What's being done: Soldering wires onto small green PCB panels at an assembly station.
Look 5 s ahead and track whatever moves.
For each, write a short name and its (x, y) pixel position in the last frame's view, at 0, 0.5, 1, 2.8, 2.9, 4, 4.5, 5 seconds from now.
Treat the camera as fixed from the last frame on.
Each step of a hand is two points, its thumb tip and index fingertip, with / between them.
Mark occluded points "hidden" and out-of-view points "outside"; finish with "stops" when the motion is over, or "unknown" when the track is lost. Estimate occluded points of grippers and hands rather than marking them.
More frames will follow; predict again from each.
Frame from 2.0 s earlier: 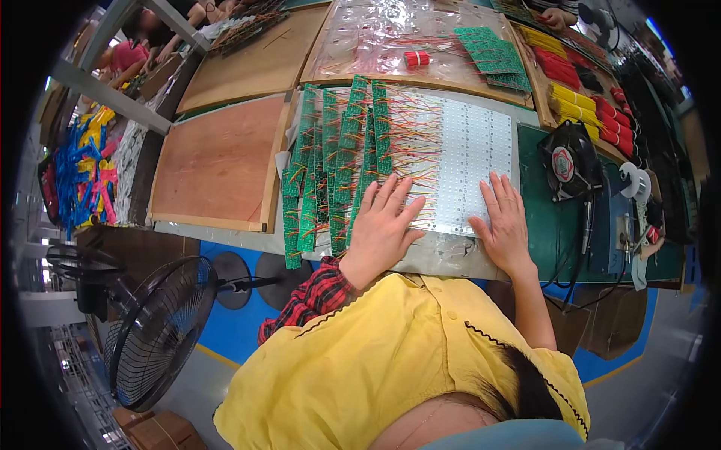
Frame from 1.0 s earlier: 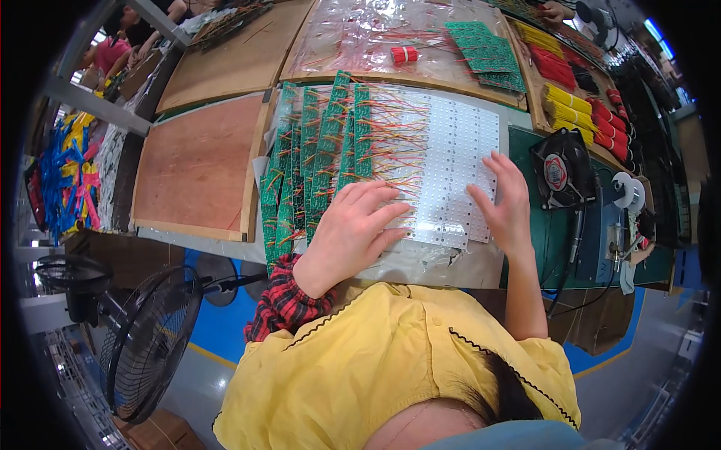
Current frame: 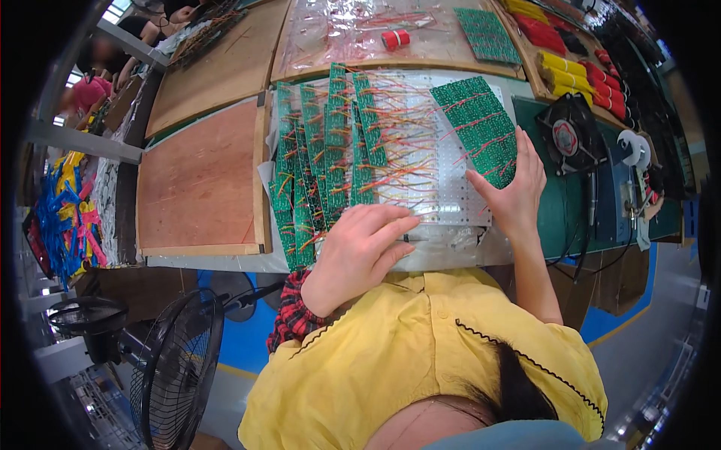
green PCB panel with red wires: (479, 129) (453, 165) stops
soldering iron with solder feed tube: (593, 208) (593, 208) (592, 189) (643, 279) (645, 285) (638, 291) (660, 297) (583, 208)
bunch of short black wires: hidden hidden hidden (597, 53) (597, 53) (567, 45) (624, 65) (517, 213)
left hand: (408, 248)/(414, 221) (399, 231)/(405, 206) (444, 230)/(468, 207) (549, 43)/(542, 38) (557, 37)/(550, 31) (561, 36)/(555, 32) (625, 55)/(623, 62) (504, 225)/(511, 227)
right hand: (471, 177)/(519, 130) (539, 197)/(535, 183) (600, 183)/(590, 176) (639, 298)/(636, 289) (642, 302)/(639, 293) (634, 305)/(629, 300) (650, 303)/(652, 290) (548, 203)/(544, 133)

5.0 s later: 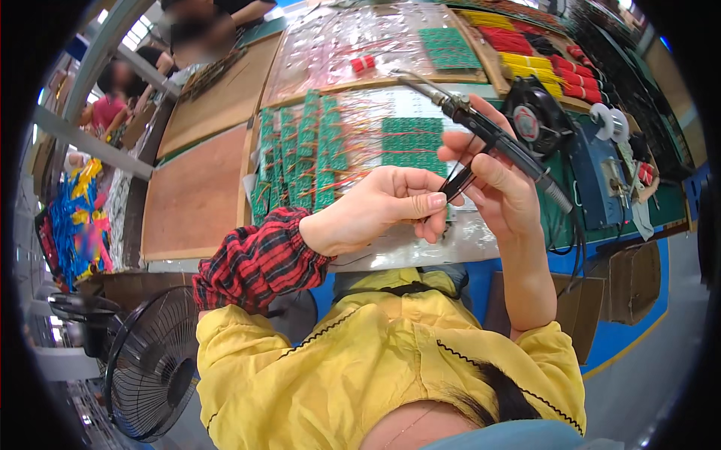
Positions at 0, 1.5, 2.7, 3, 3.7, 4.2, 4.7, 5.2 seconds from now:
soldering iron with solder feed tube: (487, 130) (485, 124) (454, 149) (450, 149) (442, 149) (458, 148) (477, 134) (444, 150)
bunch of short black wires: (456, 183) (377, 124) (379, 132) (381, 131) (379, 134) (383, 135) (370, 128) (368, 125)
left hand: (443, 196)/(456, 202) (382, 132)/(380, 126) (379, 141)/(377, 131) (380, 141)/(376, 131) (381, 142)/(376, 132) (381, 144)/(376, 135) (376, 141)/(374, 134) (375, 139)/(369, 133)
right hand: (481, 161)/(474, 102) (504, 118)/(486, 115) (465, 144)/(466, 144) (459, 145)/(460, 145) (453, 149)/(459, 146) (470, 144)/(470, 143) (482, 137)/(486, 132) (427, 162)/(437, 130)

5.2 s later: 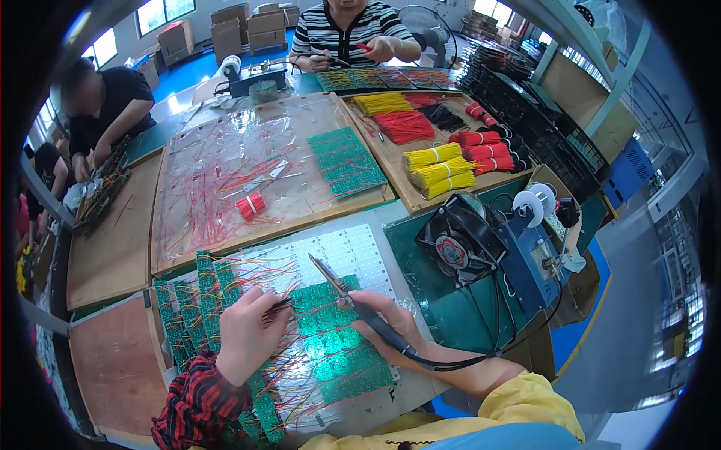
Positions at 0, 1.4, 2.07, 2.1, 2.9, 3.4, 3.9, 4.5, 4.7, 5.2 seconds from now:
soldering iron with solder feed tube: (366, 313) (397, 273) (405, 287) (403, 288) (389, 297) (393, 296) (396, 295) (425, 278) (422, 284) (408, 294)
bunch of short black wires: (276, 308) (231, 277) (312, 297) (312, 298) (315, 300) (317, 302) (318, 301) (307, 285) (303, 278) (322, 289)
left hand: (286, 311)/(277, 305) (254, 285)/(247, 280) (312, 306)/(305, 300) (312, 306)/(305, 300) (310, 308)/(304, 299) (308, 309)/(303, 301) (308, 308)/(303, 300) (257, 254)/(248, 235) (307, 283)/(303, 275) (323, 300)/(316, 293)
right hand: (350, 328)/(354, 294) (406, 292)/(409, 259) (423, 276)/(412, 280) (420, 277)/(409, 281) (400, 288)/(397, 288) unknown

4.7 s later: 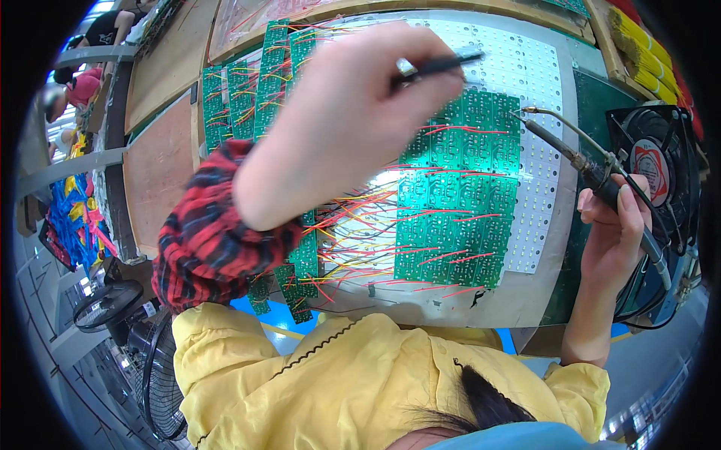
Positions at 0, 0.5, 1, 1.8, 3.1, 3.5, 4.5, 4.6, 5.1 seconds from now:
soldering iron with solder feed tube: (602, 183) (579, 184) (573, 183) (573, 182) (602, 199) (589, 193) stops
bunch of short black wires: (437, 67) (459, 101) (467, 104) (468, 106) (489, 114) stops
left hand: (443, 78)/(440, 62) (455, 119)/(446, 104) (459, 122)/(450, 107) (463, 120)/(452, 108) (484, 126)/(485, 107) (487, 128)/(479, 110) stops
right hand: (630, 192)/(611, 177) (604, 188)/(593, 180) (596, 185)/(588, 179) (596, 188)/(586, 179) (625, 203)/(611, 194) (611, 196)/(601, 191) (610, 201)/(603, 193) (608, 200)/(602, 193) (607, 195)/(597, 188)

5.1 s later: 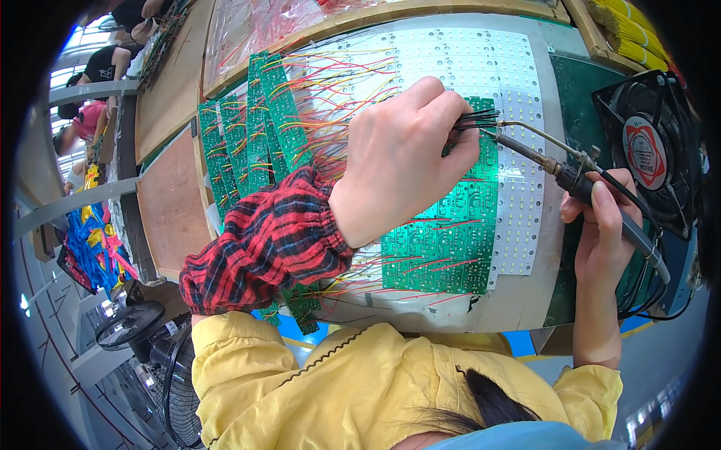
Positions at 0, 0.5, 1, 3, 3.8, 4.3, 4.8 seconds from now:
soldering iron with solder feed tube: (576, 184) (576, 184) (582, 184) (532, 202) (515, 209) (510, 206) (525, 201)
bunch of short black wires: (470, 119) (470, 119) (470, 118) (383, 148) stops
right hand: (599, 184)/(588, 178) (599, 181)/(589, 184) (607, 184)/(595, 182) (561, 206)/(548, 197) (541, 210)/(535, 200) (531, 207)/(528, 197) (547, 207)/(543, 194)

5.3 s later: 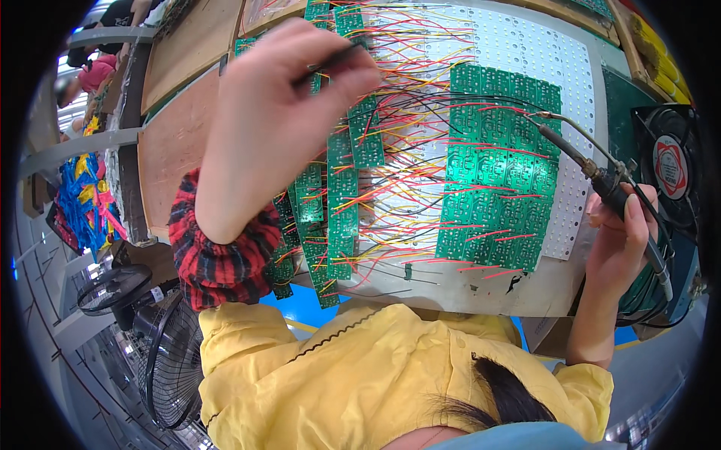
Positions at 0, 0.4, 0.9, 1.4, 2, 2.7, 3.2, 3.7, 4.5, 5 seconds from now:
soldering iron with solder feed tube: (609, 189) (611, 196) (592, 197) (586, 198) (603, 195) (612, 206) (598, 204) (597, 205) (626, 209) (618, 215)
bunch of short black wires: (332, 61) (249, 36) (481, 124) (486, 123) (488, 122) (506, 126) (505, 131) (507, 130) (419, 2) (514, 133)
left hand: (362, 78)/(356, 69) (344, 7)/outside (483, 132)/(471, 117) (482, 133)/(473, 122) (477, 129)/(468, 119) (502, 139)/(504, 124) (502, 141)/(496, 126) (505, 140)/(497, 122) (434, 18)/(443, 5) (519, 144)/(518, 132)
right hand: (634, 202)/(620, 185) (636, 207)/(621, 191) (612, 201)/(605, 195) (609, 200)/(599, 192) (624, 203)/(613, 191) (635, 215)/(622, 203) (619, 209)/(612, 203) (614, 212)/(610, 204) (648, 220)/(632, 209) (641, 220)/(627, 214)

